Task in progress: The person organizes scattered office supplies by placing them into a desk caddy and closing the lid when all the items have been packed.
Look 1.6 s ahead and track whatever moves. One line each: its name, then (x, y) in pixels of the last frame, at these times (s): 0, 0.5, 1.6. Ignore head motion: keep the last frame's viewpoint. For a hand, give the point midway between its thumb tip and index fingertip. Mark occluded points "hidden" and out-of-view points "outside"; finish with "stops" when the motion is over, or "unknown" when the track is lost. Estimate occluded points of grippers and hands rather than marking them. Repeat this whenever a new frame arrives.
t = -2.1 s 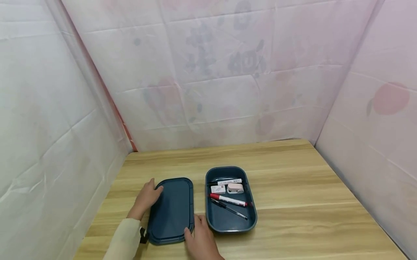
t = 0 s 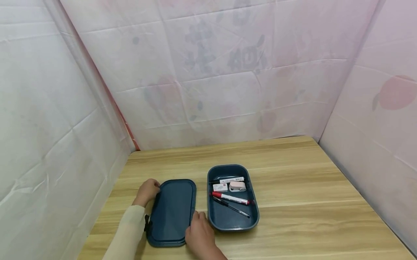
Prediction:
dark blue plastic lid: (171, 212) (171, 211) (174, 203)
right hand: (195, 224) (196, 221) (198, 209)

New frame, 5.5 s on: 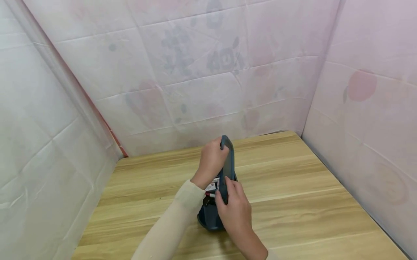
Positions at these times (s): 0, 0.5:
dark blue plastic lid: (226, 170) (214, 171)
left hand: (228, 150) (214, 142)
right hand: (224, 186) (235, 183)

